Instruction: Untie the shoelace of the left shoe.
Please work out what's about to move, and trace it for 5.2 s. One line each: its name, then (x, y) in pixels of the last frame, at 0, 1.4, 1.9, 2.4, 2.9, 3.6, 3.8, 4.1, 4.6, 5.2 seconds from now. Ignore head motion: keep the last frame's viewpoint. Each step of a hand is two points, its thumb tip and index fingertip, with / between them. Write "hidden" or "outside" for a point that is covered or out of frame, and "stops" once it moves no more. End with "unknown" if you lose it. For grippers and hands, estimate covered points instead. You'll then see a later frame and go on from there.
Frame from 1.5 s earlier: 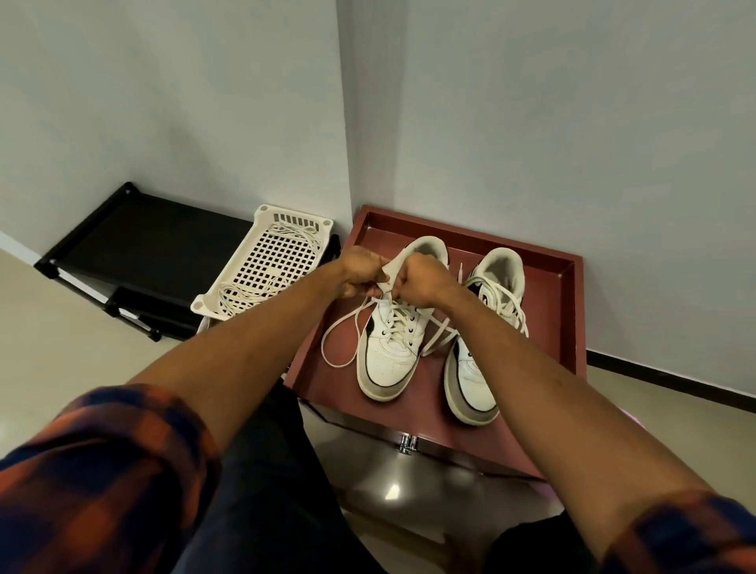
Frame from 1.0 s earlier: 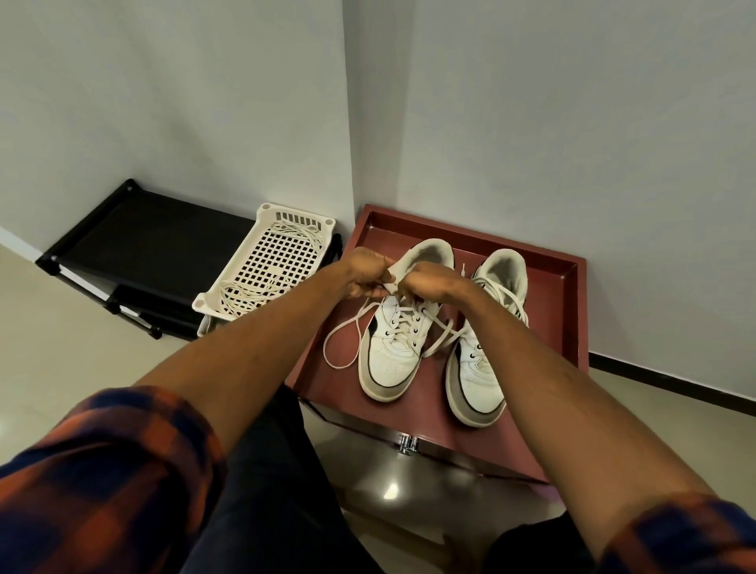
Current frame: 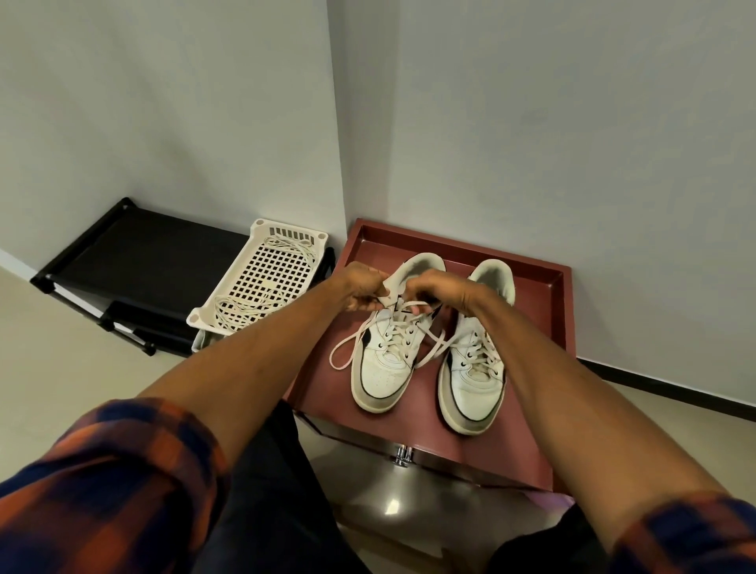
white shoelace: (396, 327) (407, 329) (409, 328) (399, 331) (401, 328) (405, 337) (400, 339) (402, 339) (411, 343) (413, 336)
left hand: (384, 296)/(395, 285) (387, 296)/(397, 287) (386, 294)/(396, 285) (384, 296)/(397, 287) (385, 297)/(396, 285) (387, 297)/(398, 287) (385, 296)/(398, 286) (385, 297)/(397, 287) (389, 292)/(395, 285) (407, 320)/(410, 311)
right hand: (395, 300)/(411, 310) (437, 322)/(437, 338) (448, 314)/(450, 314) (398, 309)/(400, 311) (399, 319)/(412, 323) (410, 327)/(422, 319) (385, 321)/(407, 310) (402, 314)/(403, 314) (436, 369)/(428, 364) (421, 287)/(429, 293)

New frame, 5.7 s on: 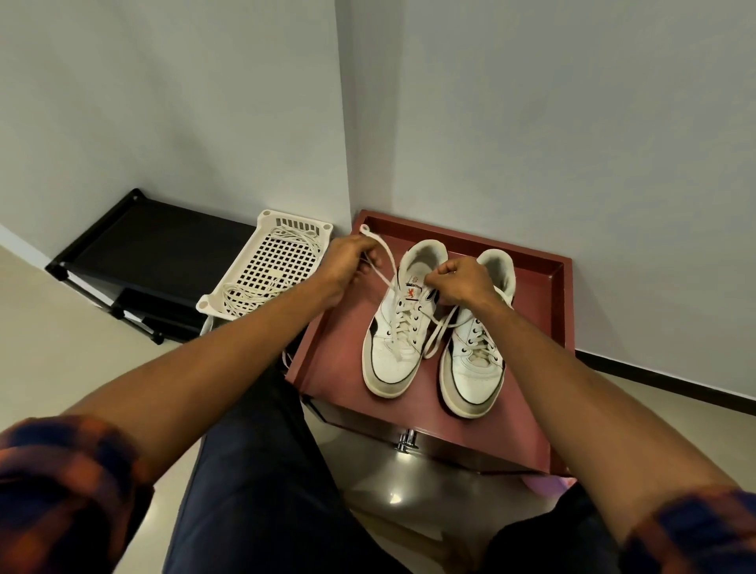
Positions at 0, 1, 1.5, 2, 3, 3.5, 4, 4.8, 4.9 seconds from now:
white shoelace: (403, 309) (397, 318) (396, 323) (396, 322) (407, 323) (408, 322) (419, 325) (409, 327) (410, 326)
left hand: (371, 247)/(375, 258) (387, 278)/(393, 281) (388, 281)/(398, 281) (388, 280)/(399, 279) (397, 278)/(402, 277) (397, 275)/(397, 276) (405, 271)/(399, 260) (405, 353)/(389, 309) (415, 354)/(392, 313)
right hand: (424, 279)/(431, 286) (410, 302)/(403, 300) (402, 316)/(413, 316) (419, 332)/(422, 330) (424, 345)/(432, 360) (433, 348)/(434, 367) (473, 361)/(476, 379) (425, 335)/(432, 340) (417, 333)/(428, 333)

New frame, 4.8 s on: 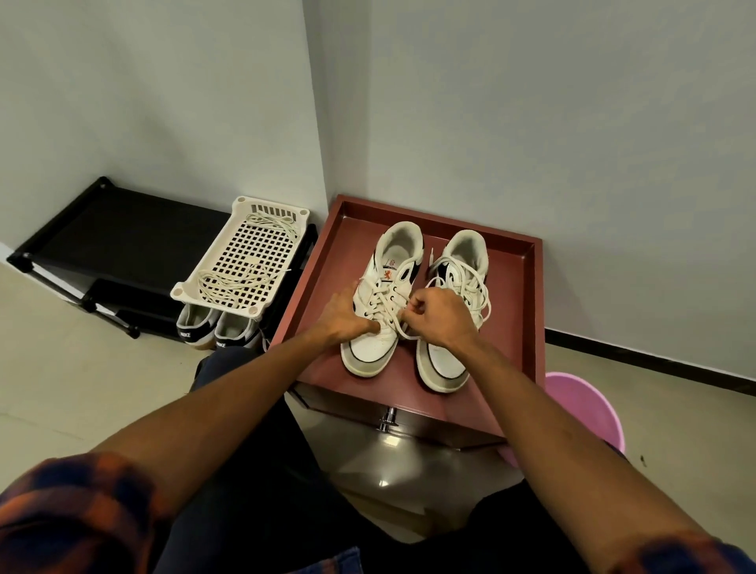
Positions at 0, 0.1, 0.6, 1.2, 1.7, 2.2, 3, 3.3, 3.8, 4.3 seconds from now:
left hand: (384, 332)/(369, 291) (394, 333)/(372, 296) (395, 338)/(366, 285) (385, 288)/(392, 283) (360, 282)/(366, 284) (373, 277)/(382, 283) (338, 268)/(334, 279) (361, 284)/(352, 294) (399, 287)/(395, 285) (301, 284)/(291, 281)
right hand: (403, 314)/(410, 319) (395, 312)/(407, 312) (428, 361)/(431, 357) (401, 262)/(410, 283) (417, 279)/(418, 280) (404, 273)/(411, 277) (405, 274)/(412, 275) (406, 276)/(411, 274) (414, 281)/(414, 275) (413, 280)/(412, 276)

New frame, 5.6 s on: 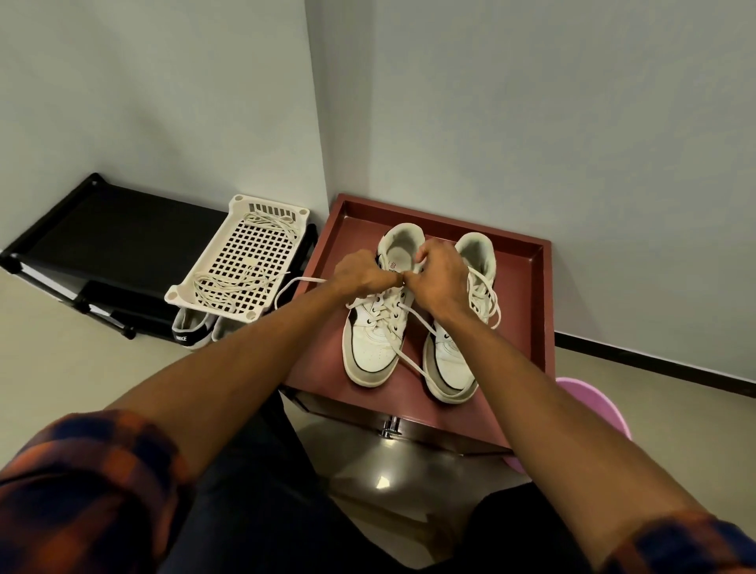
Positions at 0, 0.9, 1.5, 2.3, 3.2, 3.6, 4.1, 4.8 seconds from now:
white shoelace: (383, 311) (378, 314) (385, 315) (387, 318) (394, 321) stops
left hand: (400, 279)/(381, 280) (359, 287)/(373, 278) (365, 285)/(376, 284) stops
right hand: (408, 275)/(415, 261) (373, 303)/(390, 308) (377, 310)/(393, 320) (391, 304)/(393, 326) (429, 347)/(433, 357) (408, 298)/(411, 299) (401, 326)/(418, 325) (390, 298)/(392, 294)

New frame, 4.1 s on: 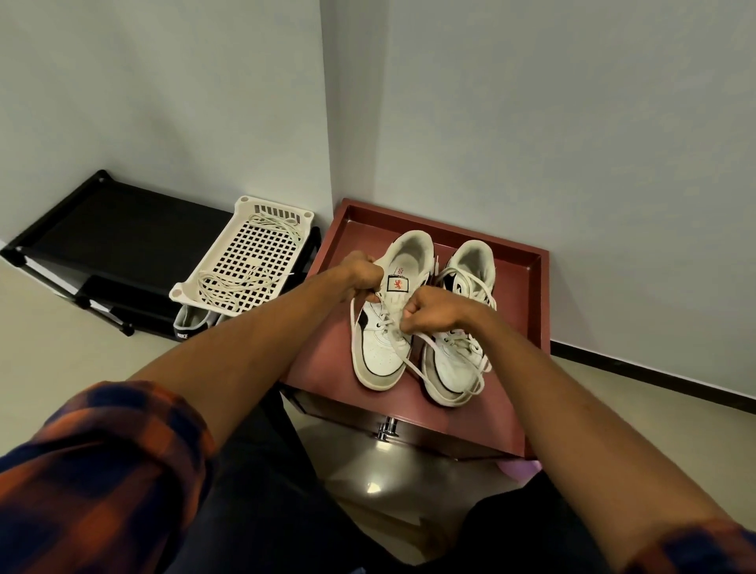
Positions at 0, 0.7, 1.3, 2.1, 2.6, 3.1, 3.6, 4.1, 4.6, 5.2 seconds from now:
left hand: (371, 290)/(380, 277) (372, 289)/(383, 277) (372, 289)/(384, 276) (401, 304)/(399, 303) (380, 292)/(386, 303) (359, 294)/(362, 297) (404, 308)/(405, 298) (344, 294)/(338, 297) (403, 308)/(403, 304) (353, 309)/(357, 291)
right hand: (403, 329)/(419, 328) (393, 301)/(394, 297) (436, 354)/(436, 355) (409, 285)/(421, 302) (408, 287)/(423, 296) (409, 288)/(423, 300) (409, 289)/(421, 300) (413, 292)/(419, 301) (416, 291)/(421, 301) (422, 295)/(425, 301)

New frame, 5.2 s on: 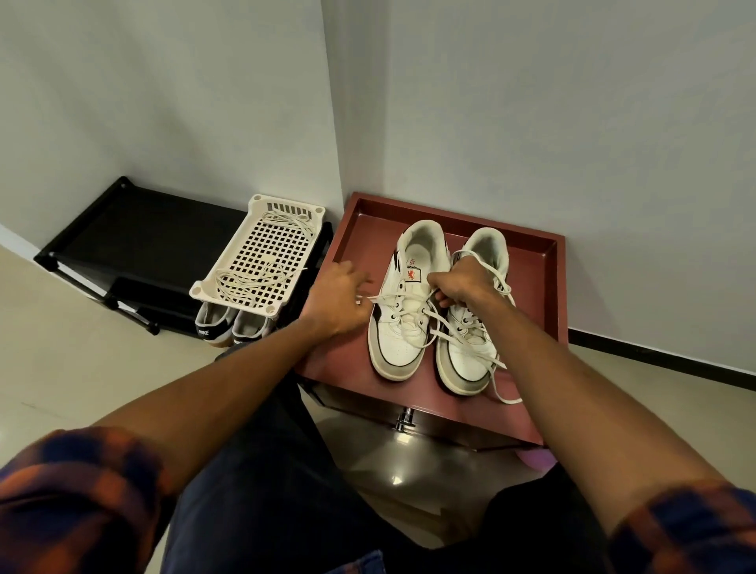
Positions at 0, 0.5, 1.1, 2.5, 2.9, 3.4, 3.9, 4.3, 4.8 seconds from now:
left hand: (366, 300)/(369, 283) (398, 288)/(397, 288) (421, 296)/(424, 290) (380, 288)/(398, 276) (382, 292)/(398, 277) (391, 283)/(401, 274) (394, 285)/(398, 270) stops
right hand: (434, 284)/(437, 290) (433, 282)/(437, 290) (430, 283)/(434, 291) (395, 304)/(404, 313) (394, 296)/(404, 304) (410, 304)/(421, 314) (413, 314)/(422, 329) (449, 287)/(443, 281) (403, 304)/(404, 303)

